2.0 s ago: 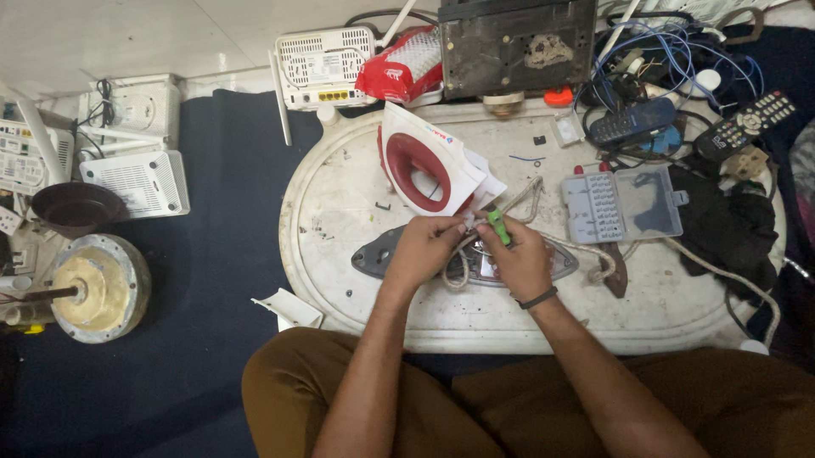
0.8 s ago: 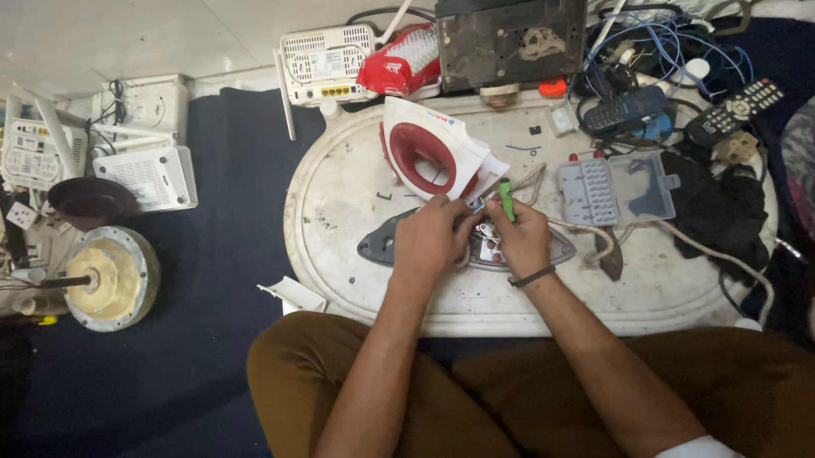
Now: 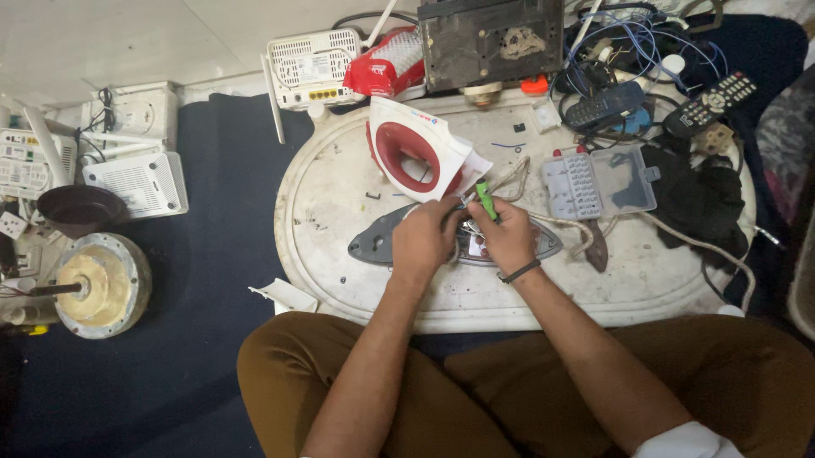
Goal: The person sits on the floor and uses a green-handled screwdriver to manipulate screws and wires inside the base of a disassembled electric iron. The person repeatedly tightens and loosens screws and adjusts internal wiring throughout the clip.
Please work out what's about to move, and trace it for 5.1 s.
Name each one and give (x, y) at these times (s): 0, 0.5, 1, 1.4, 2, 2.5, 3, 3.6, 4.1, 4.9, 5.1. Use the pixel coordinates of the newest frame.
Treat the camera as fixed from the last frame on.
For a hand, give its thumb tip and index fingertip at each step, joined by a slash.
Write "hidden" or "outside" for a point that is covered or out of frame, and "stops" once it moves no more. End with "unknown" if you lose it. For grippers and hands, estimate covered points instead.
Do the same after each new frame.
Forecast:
green-handled screwdriver: (486, 201) (493, 198) (497, 190) (500, 192) (477, 205) (481, 202) (498, 198) (505, 200) (503, 194) (494, 202) (497, 199)
right hand: (471, 206)/(469, 211) (478, 201)/(473, 211) (483, 199)/(477, 194) (484, 202)/(480, 199) (465, 212)/(464, 196) (463, 216)/(460, 199) (472, 208)/(472, 200) (476, 207)/(477, 198) (478, 201)/(476, 191) (478, 215)/(476, 208) (480, 214)/(480, 207)

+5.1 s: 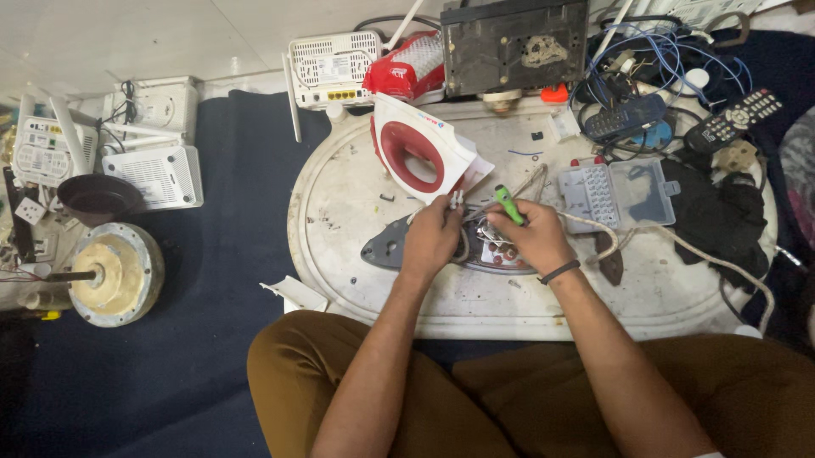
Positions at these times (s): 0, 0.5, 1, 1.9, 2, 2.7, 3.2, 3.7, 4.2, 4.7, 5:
green-handled screwdriver: (509, 206) (515, 200) (517, 199) (510, 204) (512, 201) (515, 199) (514, 199) (508, 215) (517, 209) (524, 202) (524, 199)
left hand: (459, 208)/(455, 206) (460, 207)/(454, 205) (471, 213)/(457, 184) (456, 200)/(458, 195) (463, 205)/(462, 199) (477, 212)/(473, 207) (464, 200)/(462, 194) (473, 248)/(465, 189) (462, 247)/(459, 186) (459, 245)/(462, 190) (458, 246)/(463, 199)
right hand: (492, 220)/(491, 213) (495, 213)/(491, 206) (494, 212)/(495, 206) (495, 216)/(496, 210) (494, 213)/(494, 208) (493, 214)/(493, 207) (493, 211)/(496, 206) (494, 223)/(497, 227) (501, 213)/(509, 223) (512, 203)/(505, 211) (508, 200)/(496, 202)

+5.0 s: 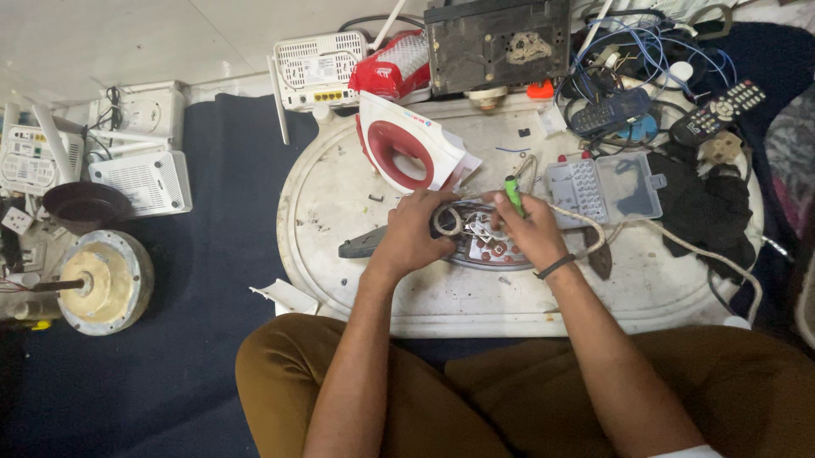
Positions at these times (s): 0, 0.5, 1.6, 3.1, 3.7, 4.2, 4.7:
green-handled screwdriver: (514, 197) (507, 194) (497, 202) (507, 204) (513, 196) (500, 203) (497, 206)
left hand: (449, 246)/(453, 199) (449, 248)/(456, 199) (462, 226)/(457, 214) (445, 202)/(446, 189) (462, 218)/(467, 211) (470, 223)/(470, 216) (469, 229)/(467, 221)
right hand: (498, 198)/(486, 201) (488, 207)/(486, 203) (480, 217)/(480, 212) (489, 212)/(495, 221) (500, 209)/(498, 214) (483, 222)/(485, 219) (477, 223)/(483, 221)

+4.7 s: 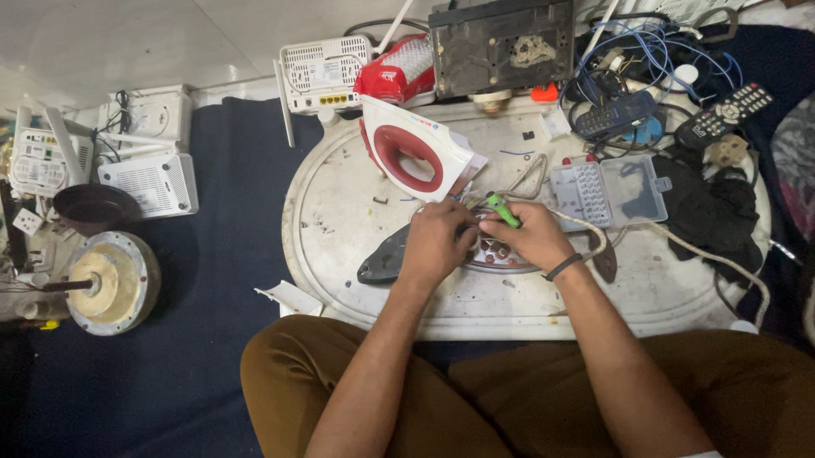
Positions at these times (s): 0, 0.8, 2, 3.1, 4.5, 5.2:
green-handled screwdriver: (503, 210) (513, 192) (523, 190) (506, 205) (523, 199) (526, 196)
left hand: (475, 232)/(473, 224) (462, 266)/(442, 199) (459, 222)/(461, 216) (463, 225)/(465, 216) (449, 214)/(454, 198) (450, 216)/(458, 201)
right hand: (483, 226)/(488, 224) (498, 202)/(499, 209) (506, 206)/(503, 201) (487, 221)/(502, 212) (496, 209)/(524, 191) (499, 210)/(516, 198)

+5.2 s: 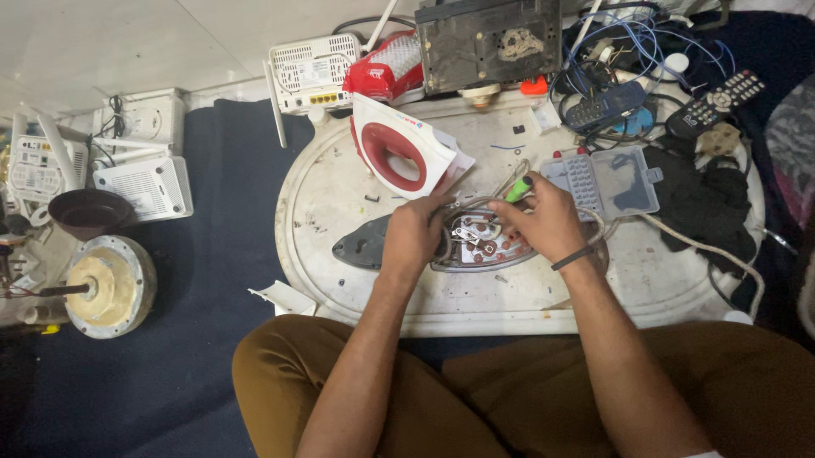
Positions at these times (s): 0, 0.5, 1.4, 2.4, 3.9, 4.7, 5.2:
green-handled screwdriver: (518, 190) (510, 182) (489, 223) (488, 217) (490, 213) (489, 217) (491, 221)
left hand: (442, 212)/(450, 196) (455, 229)/(451, 224) (461, 237)/(460, 234) (461, 233)/(458, 233) (465, 239)/(459, 240) (466, 236)/(464, 229) (463, 233)/(460, 226)
right hand: (491, 205)/(508, 192) (494, 201)/(498, 196) (487, 244)/(489, 233) (482, 238)/(483, 232) (477, 237)/(484, 238) (486, 242)/(488, 235) (484, 247)/(489, 241)

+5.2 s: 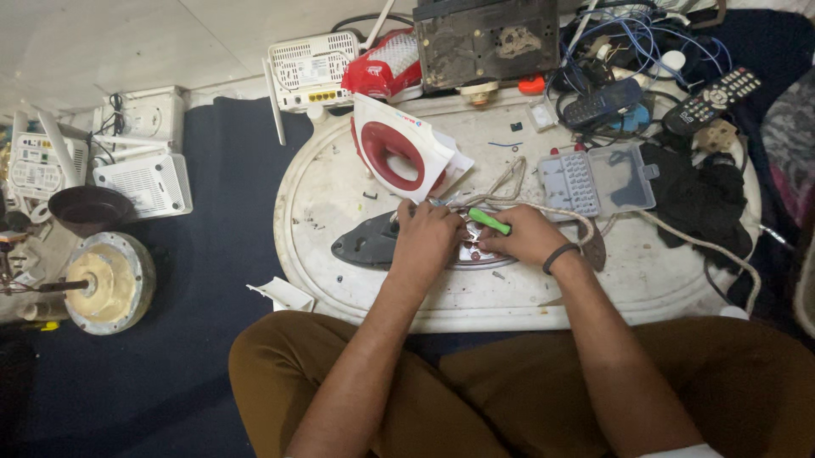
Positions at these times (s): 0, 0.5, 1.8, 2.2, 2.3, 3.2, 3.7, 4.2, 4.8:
left hand: (461, 233)/(458, 226) (457, 229)/(456, 229) (455, 246)/(460, 249) (455, 246)/(464, 251) (453, 246)/(466, 247) (455, 247)/(463, 249) (454, 245)/(464, 247) (464, 243)/(458, 232) (460, 242)/(462, 238)
right hand: (482, 247)/(486, 241) (483, 248)/(486, 240) (484, 245)/(487, 239) (476, 236)/(492, 238) (477, 236)/(490, 237) (482, 231)/(490, 233) (478, 230)/(494, 233) (479, 231)/(491, 239) (477, 225)/(490, 236)

